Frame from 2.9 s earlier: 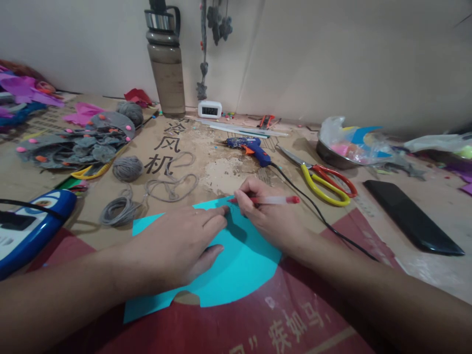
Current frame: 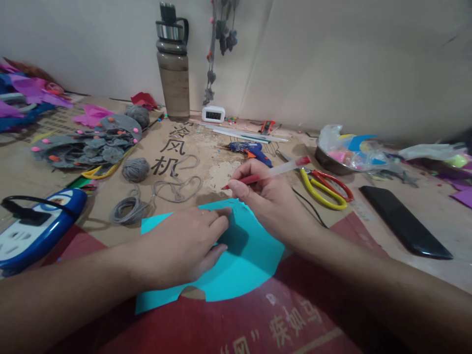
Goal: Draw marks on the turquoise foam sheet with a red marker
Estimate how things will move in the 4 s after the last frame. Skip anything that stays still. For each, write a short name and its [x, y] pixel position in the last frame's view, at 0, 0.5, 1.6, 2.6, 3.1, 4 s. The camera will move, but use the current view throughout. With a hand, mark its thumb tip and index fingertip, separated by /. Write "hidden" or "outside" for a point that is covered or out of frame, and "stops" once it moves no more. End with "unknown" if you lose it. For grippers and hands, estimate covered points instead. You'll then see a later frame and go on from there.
red pen with translucent barrel: [267, 174] [257, 188] [251, 189] [258, 183] [265, 192] [247, 210]
left hand: [223, 245]/[222, 235] [223, 246]/[222, 234] [227, 260]/[220, 238] [226, 259]/[221, 238] [226, 257]/[223, 232] [226, 246]/[225, 232]
right hand: [231, 182]/[234, 187] [230, 193]/[234, 200] [224, 195]/[230, 202] [229, 190]/[234, 198] [237, 187]/[233, 185] [235, 203]/[241, 196]

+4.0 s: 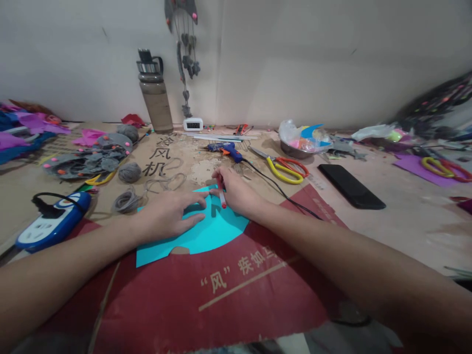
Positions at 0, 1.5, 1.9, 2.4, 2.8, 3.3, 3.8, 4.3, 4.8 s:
red pen with translucent barrel: [221, 193] [246, 177] [236, 177] [233, 184] stops
left hand: [203, 217]/[204, 210] [206, 195]/[206, 187] stops
right hand: [211, 189]/[215, 182] [221, 170]/[222, 173] [213, 181]/[222, 189] [211, 188]/[219, 195] [211, 188]/[218, 195] [212, 188]/[219, 194] [212, 188]/[217, 194] [210, 189]/[217, 195] [208, 192]/[215, 197]

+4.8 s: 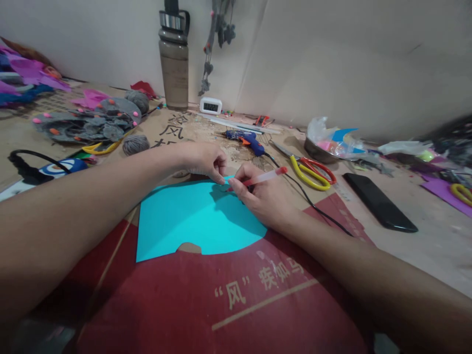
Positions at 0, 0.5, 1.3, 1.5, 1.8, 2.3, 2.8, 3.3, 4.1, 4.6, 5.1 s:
red pen with translucent barrel: [258, 180] [265, 172] [260, 174] [260, 174] [261, 177] [253, 179] [253, 179] [252, 179] [253, 179] [254, 180] [257, 176]
right hand: [229, 181]/[235, 188] [236, 171]/[245, 183] [233, 173]/[240, 182] [233, 174]/[240, 183] [230, 177]/[236, 185] [222, 181]/[230, 186] [224, 181]/[231, 187] [223, 181]/[229, 186] [223, 181]/[230, 187] [225, 182]/[232, 188] [229, 180]/[235, 187]

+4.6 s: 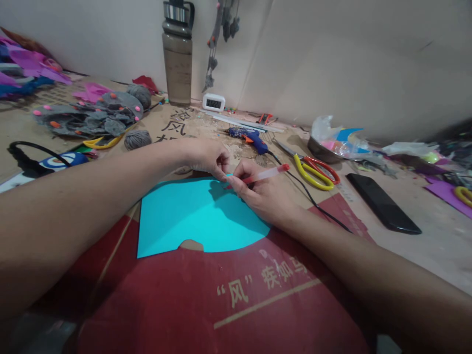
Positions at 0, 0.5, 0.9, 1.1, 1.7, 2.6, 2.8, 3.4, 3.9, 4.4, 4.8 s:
red pen with translucent barrel: [258, 177] [261, 173] [262, 171] [268, 170] [255, 175] [255, 175] [260, 173] [255, 177] [250, 176] stops
left hand: [225, 182]/[222, 176] [226, 180]/[222, 175] [225, 179]/[222, 174] [224, 181]/[221, 174] [221, 178]/[222, 177] [221, 178]/[221, 177] [223, 179]/[222, 176] [224, 181]/[220, 174] [230, 173]/[222, 174] [260, 233]/[243, 215] [259, 234]/[244, 211]
right hand: [228, 179]/[235, 186] [232, 176]/[239, 185] [234, 173]/[241, 182] [235, 169]/[244, 179] [224, 178]/[231, 183] [225, 178]/[232, 184] [227, 173]/[235, 182] [233, 180]/[234, 168] stops

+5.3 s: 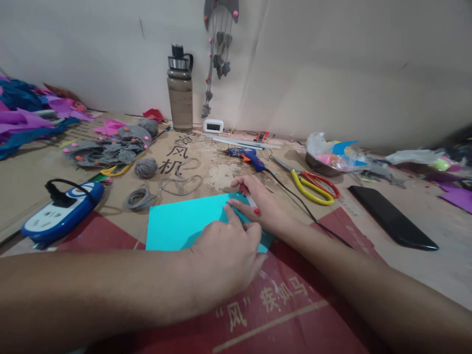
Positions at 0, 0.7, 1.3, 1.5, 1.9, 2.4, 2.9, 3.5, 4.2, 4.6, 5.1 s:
red pen with translucent barrel: [250, 200] [251, 177] [239, 179] [239, 179] [238, 180] [238, 180] [237, 180] [235, 178] [236, 176] stops
right hand: [230, 200]/[234, 188] [231, 182]/[233, 184] [226, 187]/[228, 194] [226, 188]/[228, 194] [224, 189]/[227, 195] [224, 190]/[228, 195] [222, 191]/[227, 196] [220, 190]/[224, 194] [222, 186]/[226, 192] stops

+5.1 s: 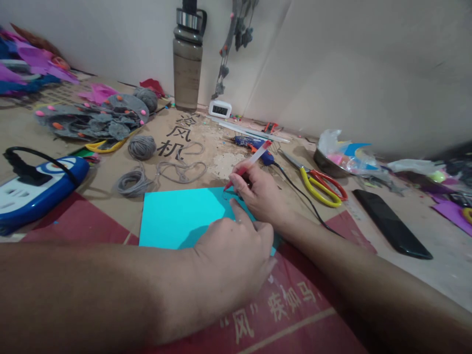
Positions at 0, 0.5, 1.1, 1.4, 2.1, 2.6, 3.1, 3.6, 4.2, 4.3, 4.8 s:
red pen with translucent barrel: [249, 165] [250, 165] [266, 156] [267, 155] [279, 197] [297, 161] [291, 164] [291, 165] [290, 165] [288, 166] [268, 179]
turquoise foam sheet: [206, 227] [206, 227] [206, 227] [213, 219] [228, 213] [238, 205] [237, 210] stops
left hand: [266, 253]/[257, 232] [263, 253]/[255, 228] [243, 215]/[227, 208] [229, 218]/[225, 207] [238, 215]/[238, 194] [241, 210]/[236, 199] [267, 245]/[252, 209] [272, 262]/[250, 211] [267, 255]/[253, 212] [265, 254]/[251, 212] [263, 252]/[248, 214]
right hand: [231, 175]/[234, 180] [233, 172]/[236, 178] [253, 156]/[252, 164] [254, 155]/[252, 163] [273, 198]/[257, 195] [285, 164]/[271, 167] [276, 157]/[266, 158] [274, 158]/[264, 160] [274, 158]/[262, 161] [270, 161]/[260, 163] [253, 175]/[243, 177]

